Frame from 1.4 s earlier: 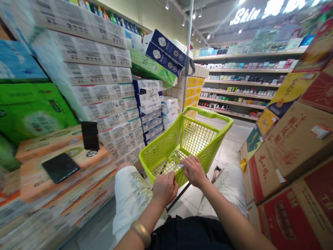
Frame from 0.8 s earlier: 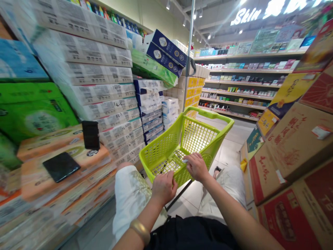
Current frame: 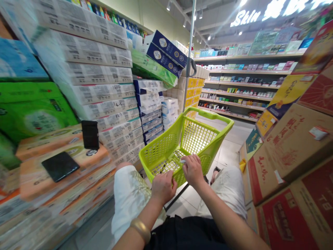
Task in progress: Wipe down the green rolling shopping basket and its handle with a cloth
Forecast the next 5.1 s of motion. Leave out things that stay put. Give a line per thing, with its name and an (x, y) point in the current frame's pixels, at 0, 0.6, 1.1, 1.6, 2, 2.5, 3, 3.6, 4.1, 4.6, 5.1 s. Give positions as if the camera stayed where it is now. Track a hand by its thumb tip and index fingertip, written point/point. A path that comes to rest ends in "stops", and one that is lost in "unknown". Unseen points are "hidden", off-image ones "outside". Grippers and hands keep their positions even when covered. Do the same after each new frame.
green rolling shopping basket: (185, 148) (184, 148) (185, 148) (187, 148) (187, 149) (187, 149) (188, 149) (189, 150) stops
small white cloth: (184, 162) (180, 165) (179, 166) (180, 166) (185, 163) (185, 162) (187, 162) (180, 170) (197, 156) (188, 157) (199, 154)
left hand: (172, 180)/(173, 177) (170, 180)/(172, 177) (171, 179)/(171, 178) (171, 179)/(172, 178) (171, 179)/(171, 178) (171, 179)/(171, 178) (171, 180)/(171, 178) (172, 182)/(173, 180) (164, 173)/(166, 173) (178, 172)/(180, 158) (177, 174)/(180, 159)
right hand: (185, 165)/(180, 162) (183, 168)/(177, 164) (183, 169)/(177, 165) (183, 168)/(178, 164) (186, 167)/(181, 163) (186, 167)/(181, 162) (189, 165)/(184, 162) (184, 172)/(178, 168) (199, 158)/(195, 154) (190, 159)/(186, 155) (199, 157)/(196, 153)

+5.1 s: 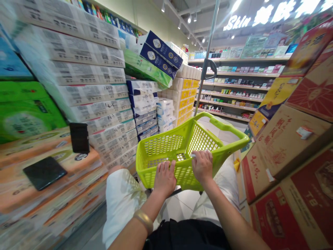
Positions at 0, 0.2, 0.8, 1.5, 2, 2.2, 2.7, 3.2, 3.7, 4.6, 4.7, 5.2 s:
small white cloth: (194, 156) (180, 161) (179, 161) (180, 161) (201, 152) (179, 162) (191, 158) (195, 156) (186, 159) (209, 148) (205, 150) (224, 147)
left hand: (172, 176)/(175, 161) (170, 176)/(174, 162) (169, 177)/(172, 163) (169, 177)/(172, 164) (169, 177)/(172, 164) (169, 178)/(171, 164) (170, 178)/(173, 165) (169, 178)/(173, 165) (167, 177)/(171, 164) (162, 167)/(165, 156) (171, 165)/(172, 151) (194, 166)/(197, 153)
right hand: (194, 158)/(190, 155) (184, 163)/(179, 160) (180, 165)/(176, 160) (183, 164)/(178, 160) (202, 156)/(198, 152) (183, 164)/(179, 160) (193, 160)/(189, 157) (197, 158)/(192, 155) (189, 162)/(184, 159) (211, 151)/(207, 147) (207, 152)/(202, 148) (224, 150)/(219, 145)

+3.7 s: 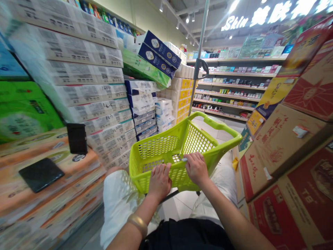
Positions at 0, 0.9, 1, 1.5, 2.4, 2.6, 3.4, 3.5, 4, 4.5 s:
green rolling shopping basket: (179, 153) (181, 152) (180, 152) (179, 152) (180, 152) (181, 153) (183, 155) (182, 155) (184, 150) (180, 143)
small white cloth: (185, 159) (208, 148) (204, 149) (223, 146) (221, 153) (231, 156) (240, 165) (236, 166) (222, 164) (205, 155)
left hand: (167, 177)/(170, 164) (161, 167)/(164, 156) (170, 165)/(171, 150) (193, 165)/(196, 153) (195, 166)/(196, 159) (196, 167)/(196, 161) (194, 165)/(194, 163) (191, 162)/(192, 161) (178, 145)/(179, 152) (200, 160)/(202, 146)
right hand: (188, 161)/(183, 159) (210, 150)/(206, 147) (206, 152)/(202, 148) (223, 149)/(218, 144) (223, 156)/(218, 151) (234, 158)/(227, 153) (240, 166)/(233, 161) (236, 167)/(229, 163) (223, 167)/(215, 161) (207, 158)/(199, 152)

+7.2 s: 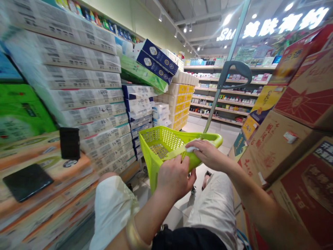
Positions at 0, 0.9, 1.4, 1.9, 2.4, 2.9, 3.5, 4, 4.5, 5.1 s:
small white cloth: (191, 149) (205, 148) (203, 147) (203, 145) (197, 147) (194, 148) (188, 154) (190, 150) (192, 146) (197, 146)
left hand: (191, 170)/(186, 167) (189, 173)/(184, 170) (189, 173)/(183, 171) (189, 173)/(183, 171) (189, 174)/(182, 172) (187, 174)/(181, 172) (185, 174)/(181, 172) (186, 174)/(181, 173) (183, 175)/(180, 173) (172, 172)/(169, 169)
right hand: (194, 151)/(185, 149) (207, 154)/(202, 146) (205, 152)/(199, 145) (205, 148)/(198, 142) (199, 151)/(192, 145) (198, 151)/(190, 145) (193, 158)/(184, 150) (194, 153)/(186, 146) (195, 149)/(188, 143) (198, 149)/(192, 143)

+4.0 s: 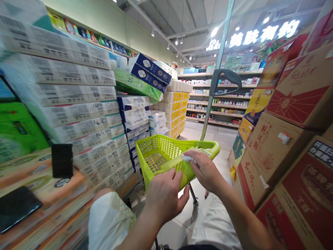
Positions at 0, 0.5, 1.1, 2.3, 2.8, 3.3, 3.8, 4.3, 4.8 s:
small white cloth: (188, 158) (190, 154) (195, 154) (185, 164) (179, 168) (183, 169) (180, 168) (181, 162) (190, 162)
left hand: (186, 186)/(180, 184) (183, 186)/(179, 185) (171, 184)/(168, 181) (180, 167)/(181, 154) (179, 169)/(181, 157) (178, 170)/(180, 157) (177, 171)/(180, 158) (176, 171)/(180, 158) (174, 171)/(178, 159)
right hand: (192, 162)/(184, 155) (193, 157)/(186, 152) (196, 157)/(190, 151) (191, 167)/(185, 160) (185, 172)/(178, 162) (191, 172)/(183, 163) (187, 172)/(179, 163) (186, 166)/(180, 159) (193, 165)/(187, 159)

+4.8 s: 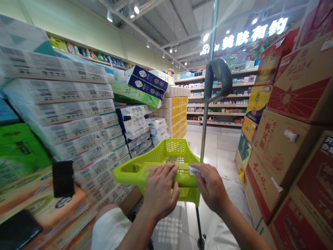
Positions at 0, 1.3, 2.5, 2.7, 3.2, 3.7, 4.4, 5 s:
green rolling shopping basket: (169, 163) (168, 166) (168, 173) (168, 173) (168, 177) (168, 179) (167, 188) (167, 186)
small white cloth: (193, 170) (194, 172) (176, 158) (175, 173) (171, 159) (170, 146) (165, 131) (170, 156)
left hand: (177, 183)/(180, 168) (181, 186)/(178, 170) (167, 191)/(165, 161) (162, 191)/(162, 161) (164, 190)/(160, 162) (155, 179)/(154, 153) (157, 134)/(155, 115) (173, 132)/(176, 126)
right hand: (196, 174)/(190, 167) (194, 165)/(189, 161) (177, 164)/(177, 149) (173, 177)/(177, 160) (167, 161)/(172, 143) (165, 146)/(169, 130) (165, 130)/(164, 123) (170, 156)/(166, 148)

